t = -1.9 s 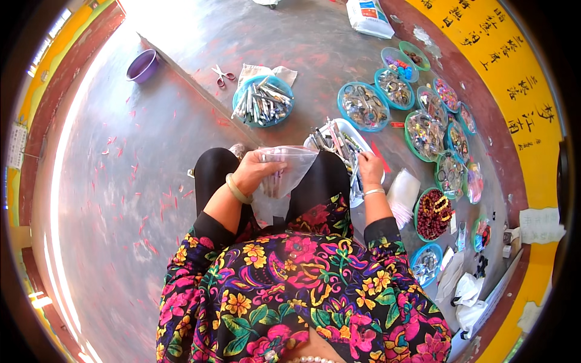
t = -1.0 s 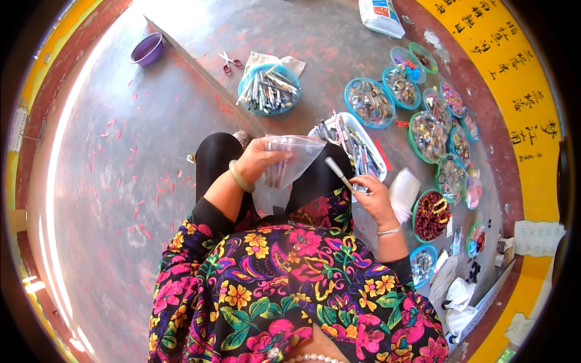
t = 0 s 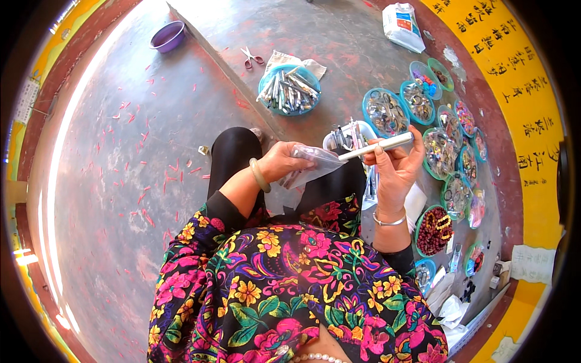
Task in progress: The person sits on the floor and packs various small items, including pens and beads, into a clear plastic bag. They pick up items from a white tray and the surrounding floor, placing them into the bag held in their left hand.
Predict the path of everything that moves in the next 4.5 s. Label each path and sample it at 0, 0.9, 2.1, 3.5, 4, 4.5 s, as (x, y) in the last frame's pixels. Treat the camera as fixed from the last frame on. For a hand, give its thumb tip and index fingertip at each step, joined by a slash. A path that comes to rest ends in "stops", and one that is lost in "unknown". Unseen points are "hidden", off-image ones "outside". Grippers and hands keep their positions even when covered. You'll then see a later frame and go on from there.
clear plastic zip bag: (310, 165) (311, 168) (311, 164) (302, 155) stops
white pen with thick cap: (376, 146) (323, 161) hidden hidden hidden hidden
left hand: (310, 165)/(315, 159) (311, 164)/(319, 154) (308, 169)/(317, 151) (301, 151)/(309, 143) stops
right hand: (378, 148)/(407, 126) (334, 153)/(335, 141) (327, 148)/(327, 145) (377, 183)/(378, 181) (375, 179)/(379, 176) (387, 167)/(388, 154)

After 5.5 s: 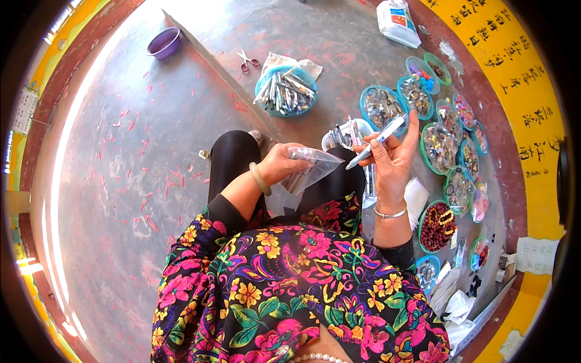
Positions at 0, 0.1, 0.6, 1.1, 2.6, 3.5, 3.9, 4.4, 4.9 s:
clear plastic zip bag: (310, 168) (310, 168) (312, 171) (311, 173) (305, 159) (317, 160) (312, 158) (304, 153) (307, 152)
light blue pen: (376, 142) (375, 140) (351, 144) (347, 146) hidden hidden hidden hidden hidden
left hand: (310, 166)/(312, 157) (311, 167)/(313, 159) (312, 168)/(316, 160) (311, 170)/(315, 163) (304, 150)/(314, 141) (313, 164)/(318, 142) (311, 158)/(315, 141) (302, 151)/(306, 138) (300, 154)/(303, 131)
right hand: (378, 140)/(406, 113) (379, 136)/(403, 112) (364, 136)/(377, 119) (364, 134)/(372, 122) (332, 154)/(331, 145) (339, 150)/(341, 148) (337, 167)/(340, 167) (323, 172)/(329, 166) (376, 160)/(377, 159)

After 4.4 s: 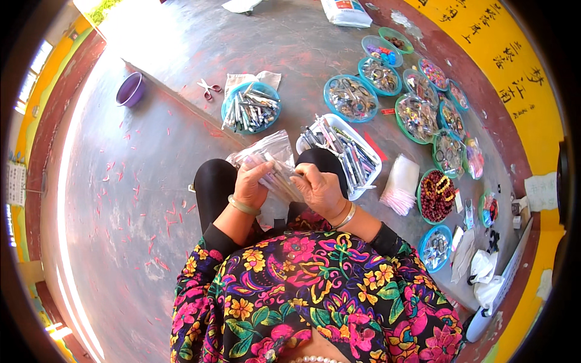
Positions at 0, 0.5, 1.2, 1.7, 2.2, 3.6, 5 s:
clear plastic zip bag: (272, 165) (276, 164) (282, 166) (285, 172) (286, 172) (294, 182) (289, 182)
purple and white pen: hidden hidden hidden (372, 141) (342, 175) (336, 149) (296, 183)
left hand: (270, 164)/(272, 151) (270, 167)/(268, 145) (279, 168)/(280, 151) (284, 172)/(286, 156) (285, 173)/(286, 156) (291, 184)/(295, 168) (288, 179)/(292, 159)
right hand: (295, 178)/(299, 172) (353, 150)/(355, 148) (360, 148)/(363, 148) (388, 133)/(397, 124) (362, 151)/(363, 143) (343, 142)/(362, 112) (302, 162)/(302, 155)

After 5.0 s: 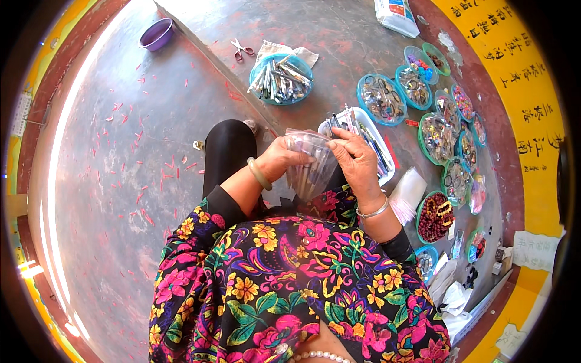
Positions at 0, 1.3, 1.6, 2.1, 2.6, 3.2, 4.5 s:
clear plastic zip bag: (311, 163) (333, 165) (305, 159) (298, 168) (296, 164) (291, 135) (303, 144)
purple and white pen: (319, 166) (333, 171) hidden hidden hidden hidden hidden
left hand: (311, 160)/(319, 141) (322, 175)/(332, 139) (290, 159)/(302, 131) (285, 163)/(290, 137) (286, 155)/(289, 132) (283, 134)/(288, 113) (299, 146)/(304, 128)
right hand: (331, 147)/(332, 140) (364, 155)/(358, 153) (357, 313)/(353, 295) unknown

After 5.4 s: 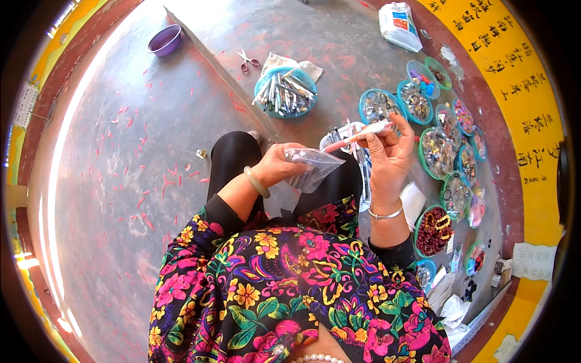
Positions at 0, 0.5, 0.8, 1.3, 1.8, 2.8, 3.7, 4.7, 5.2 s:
clear plastic zip bag: (312, 167) (313, 168) (314, 169) (310, 168) (306, 162) (297, 160) (301, 165) (303, 166) (307, 166)
pink and white pen: (358, 137) (349, 143) (337, 148) hidden hidden hidden hidden hidden hidden
silver-white pen: hidden hidden hidden hidden hidden hidden hidden (373, 166) (331, 164)
left hand: (309, 170)/(314, 156) (308, 169)/(314, 155) (310, 169)/(316, 155) (308, 166)/(316, 152) (305, 158)/(313, 144) (288, 158)/(299, 141) (296, 158)/(306, 145) (298, 162)/(308, 149) (306, 161)/(315, 150)
right hand: (371, 134)/(391, 114) (358, 140)/(371, 116) (345, 142)/(353, 123) (328, 153)/(328, 144) (330, 154)/(328, 142) (323, 162)/(320, 153) (365, 174)/(369, 173) (383, 163)/(381, 149) (354, 168)/(349, 174)

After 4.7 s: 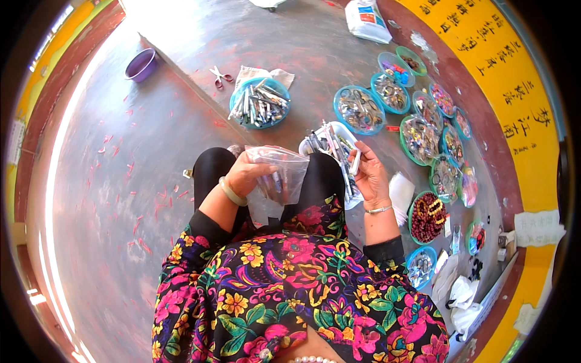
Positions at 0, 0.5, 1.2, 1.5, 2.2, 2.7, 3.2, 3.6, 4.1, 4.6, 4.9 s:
clear plastic zip bag: (280, 172) (284, 172) (226, 157) (177, 138) (163, 150) (155, 147) (190, 145) (237, 157) (288, 195) (296, 200) (281, 207)
silver-white pen: (356, 162) (314, 166) (257, 173) (236, 175) (236, 175) (235, 175) (247, 177) (267, 180) (356, 192) (314, 210) (268, 226)
left hand: (274, 169)/(282, 155) (282, 167)/(290, 155) (215, 148)/(221, 131) (162, 137)/(168, 125) (151, 157)/(155, 150) (150, 153)/(155, 143) (188, 153)/(189, 140) (231, 159)/(235, 143) (284, 199)/(289, 180) (292, 203)/(298, 188) (279, 209)/(285, 196)
right hand: (360, 157)/(357, 144) (333, 167)/(330, 174) (329, 167)/(329, 173) (280, 158)/(281, 157) (247, 177)/(255, 180) (247, 173)/(250, 175) (232, 174)/(234, 177) (275, 143)/(273, 141) (395, 167)/(397, 152) (361, 181)/(363, 156) (333, 182)/(331, 158)

